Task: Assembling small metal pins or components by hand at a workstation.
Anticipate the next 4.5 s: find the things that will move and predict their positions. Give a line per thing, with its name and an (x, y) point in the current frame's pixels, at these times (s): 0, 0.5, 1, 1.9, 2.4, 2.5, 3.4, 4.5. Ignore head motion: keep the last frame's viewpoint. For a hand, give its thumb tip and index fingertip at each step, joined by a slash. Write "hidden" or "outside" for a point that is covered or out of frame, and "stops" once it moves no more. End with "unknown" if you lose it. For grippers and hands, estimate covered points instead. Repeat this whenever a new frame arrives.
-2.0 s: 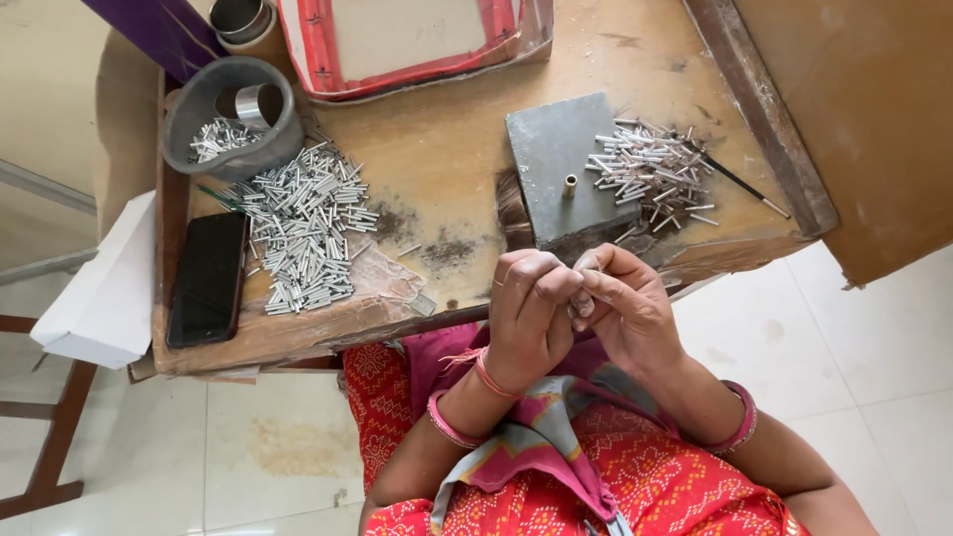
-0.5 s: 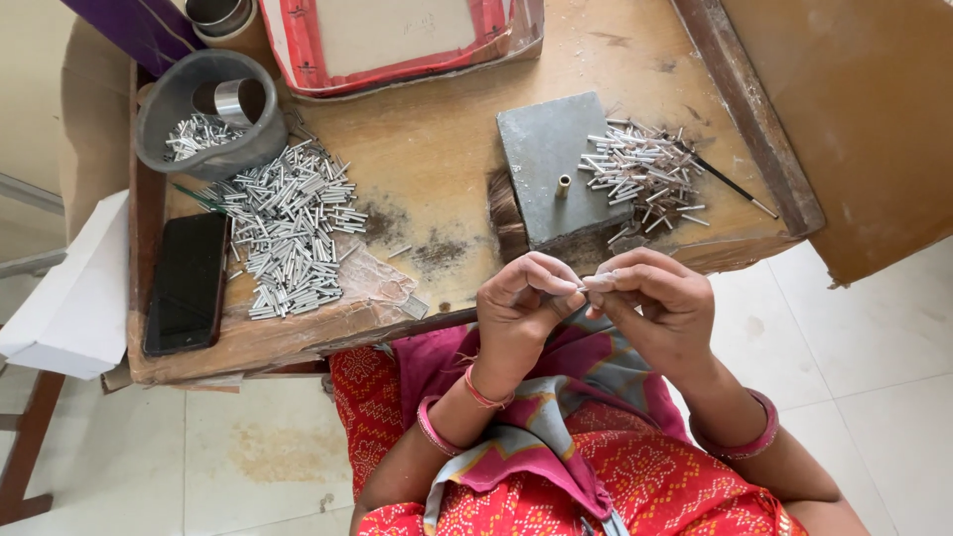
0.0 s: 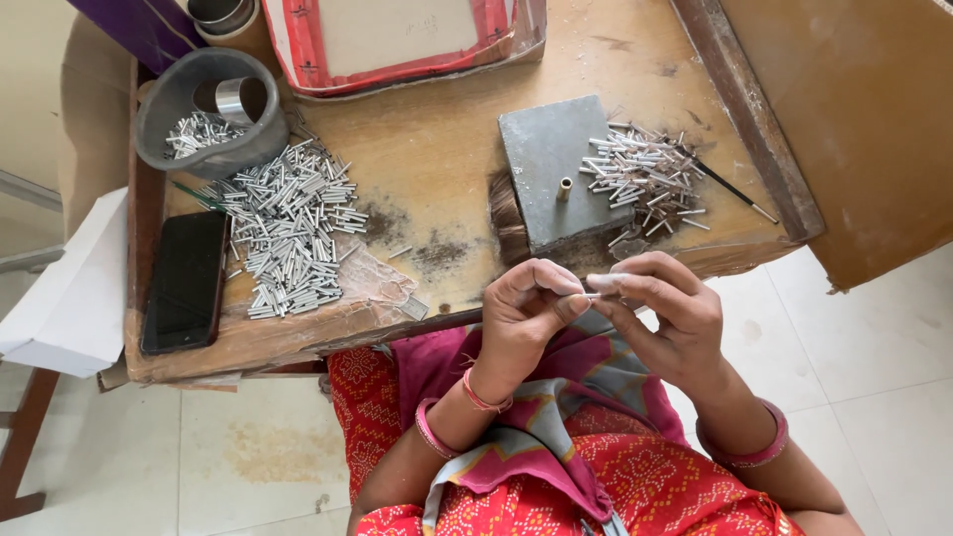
left hand: (584, 300)/(573, 294) (592, 304)/(581, 304) (576, 304)/(563, 293) (593, 300)/(595, 306) (592, 294)/(596, 289) (594, 297)/(595, 290) (591, 307)/(594, 303) (526, 319)/(524, 306)
right hand: (601, 300)/(603, 276) (601, 300)/(605, 289) (598, 303)/(613, 278) (607, 305)/(611, 289) (601, 300)/(618, 274) (604, 296)/(617, 278) (612, 300)/(619, 287) (536, 269)/(540, 263)

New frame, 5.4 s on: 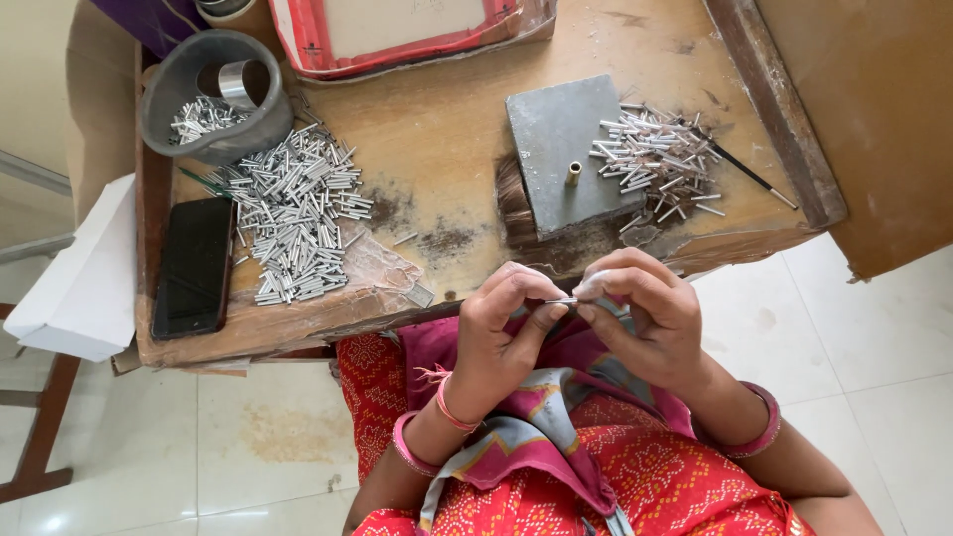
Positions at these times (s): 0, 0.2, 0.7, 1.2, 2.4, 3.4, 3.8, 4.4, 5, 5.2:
small metal ferrule with brown bristles: (564, 301) (573, 306) (577, 313) (573, 300) hidden hidden (562, 275) (566, 274) (570, 272) (557, 274)
left hand: (563, 304)/(555, 296) (572, 314)/(564, 306) (575, 315)/(565, 316) (570, 306)/(563, 304) (500, 263)/(489, 200) (547, 272)/(551, 239) (559, 267)/(551, 268) (455, 235)/(455, 231) (561, 279)/(567, 271) (555, 272)/(555, 282)
right hand: (585, 302)/(590, 292) (595, 310)/(598, 300) (593, 318)/(605, 305) (580, 305)/(585, 297) (521, 234)/(515, 215) (565, 258)/(569, 257) (563, 289)/(567, 258) (573, 268)/(580, 259) (584, 271)/(584, 259) (573, 278)/(575, 264)

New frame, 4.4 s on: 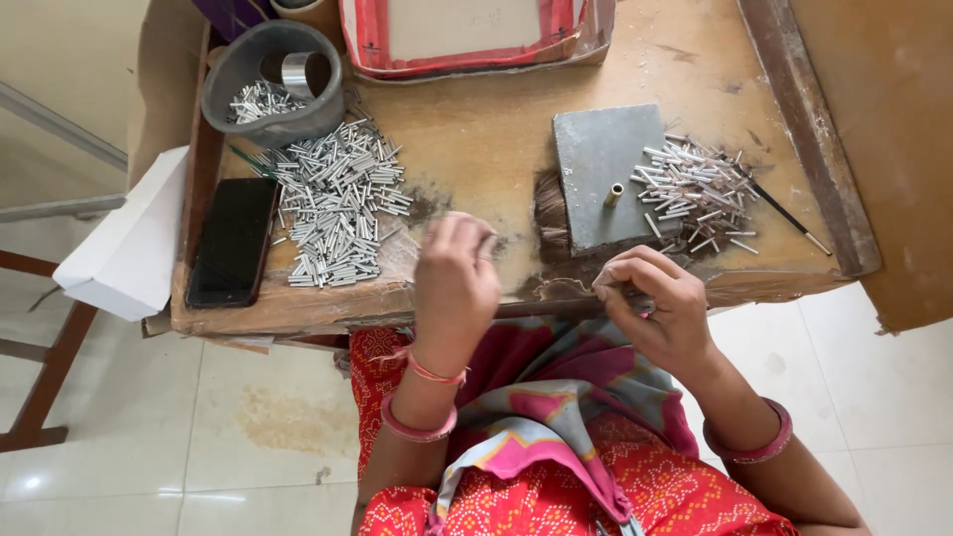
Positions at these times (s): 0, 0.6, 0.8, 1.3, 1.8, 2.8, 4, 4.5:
left hand: (488, 243)/(489, 238) (592, 295)/(598, 288) (587, 288)/(585, 298) (523, 251)/(522, 239) (539, 245)/(537, 219) (576, 284)/(570, 286) (591, 276)/(599, 264) (603, 304)/(613, 289)
right hand: (601, 285)/(610, 278) (612, 290)/(613, 278) (602, 295)/(606, 282) (566, 239)/(563, 228) (554, 239)/(556, 225) (586, 294)/(595, 270) (617, 282)/(612, 276) (637, 287)/(628, 282)

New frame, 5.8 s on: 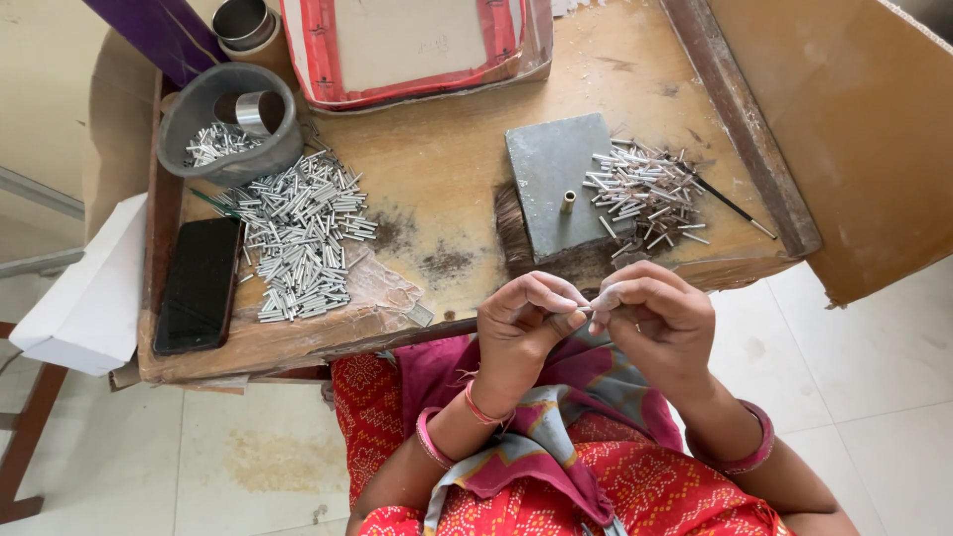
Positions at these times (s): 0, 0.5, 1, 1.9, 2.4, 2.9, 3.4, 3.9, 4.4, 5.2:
small metal ferrule with brown bristles: (584, 307) (587, 306) (590, 308) (544, 286) (563, 309) (564, 307) (573, 314) (577, 317) stops
left hand: (582, 315)/(568, 312) (580, 313)/(569, 307) (584, 312)/(577, 311) (537, 289)/(525, 292) (558, 309)/(551, 311) (558, 313)/(546, 307) (565, 310)/(557, 313) (568, 314)/(561, 316) (577, 321)/(565, 324) (570, 320)/(566, 329)
right hand: (607, 313)/(605, 303) (597, 322)/(603, 275) (610, 311)/(607, 295) (588, 311)/(597, 304) (577, 311)/(579, 303) (577, 321)/(589, 286) (590, 313)/(594, 304) (587, 320)/(599, 310) (592, 325)/(600, 316) (591, 330)/(601, 316)

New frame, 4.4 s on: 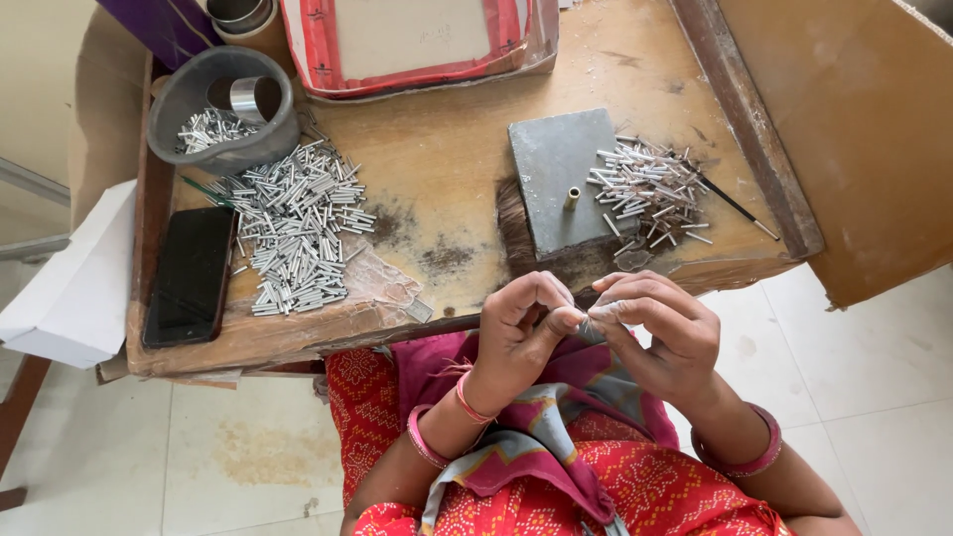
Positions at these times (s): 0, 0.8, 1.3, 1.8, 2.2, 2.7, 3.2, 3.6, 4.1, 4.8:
thin black tool with metal tip: (727, 198) (727, 198) (727, 198) (727, 198) (727, 198) (727, 198) (724, 181) (726, 174) (569, 297) (564, 311)
small metal ferrule with brown bristles: (582, 316) (580, 317) (583, 325) (580, 324) (586, 341) (559, 320) (529, 297) (524, 291) (518, 285) (519, 299)
left hand: (579, 315)/(566, 318) (571, 314)/(567, 323) (584, 323)/(566, 327) (581, 326)/(564, 329) (591, 343)/(567, 339) (614, 347)/(613, 328) (528, 290)/(515, 288) (476, 274)/(473, 273) (499, 273)/(499, 273) (516, 293)/(507, 294)
right hand: (594, 319)/(603, 311) (594, 324)/(604, 310) (591, 332)/(601, 322) (595, 335)/(599, 322) (609, 345)/(604, 332) (637, 313)/(616, 292) (733, 192)/(736, 154) (739, 184)/(731, 168) (585, 303)/(573, 285) (573, 318)/(562, 303)

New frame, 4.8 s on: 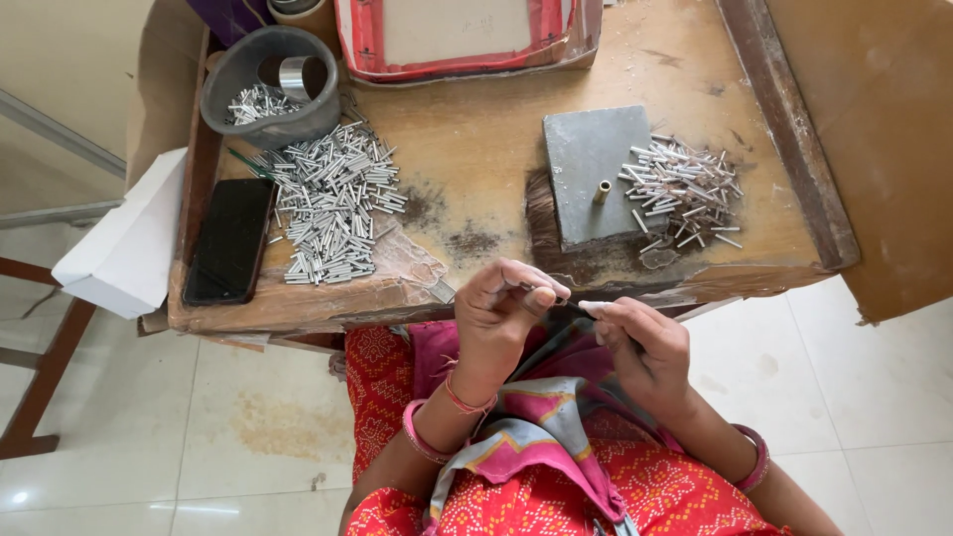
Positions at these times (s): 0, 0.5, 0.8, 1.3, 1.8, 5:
thin black tool with metal tip: (599, 311) (645, 312) (656, 324) (647, 331) (618, 363) hidden
small metal ferrule with brown bristles: (554, 296) (590, 303) (606, 316) (602, 319) (595, 331) (618, 92)
left hand: (551, 290)/(542, 290) (583, 308)/(585, 298) (593, 316)/(595, 306) (586, 307)/(586, 304) (584, 312)/(590, 317) (565, 261)/(559, 227)
right hand: (605, 320)/(595, 304) (615, 319)/(616, 294) (612, 323)/(622, 320) (607, 329)/(616, 329) (606, 356)/(606, 347) unknown

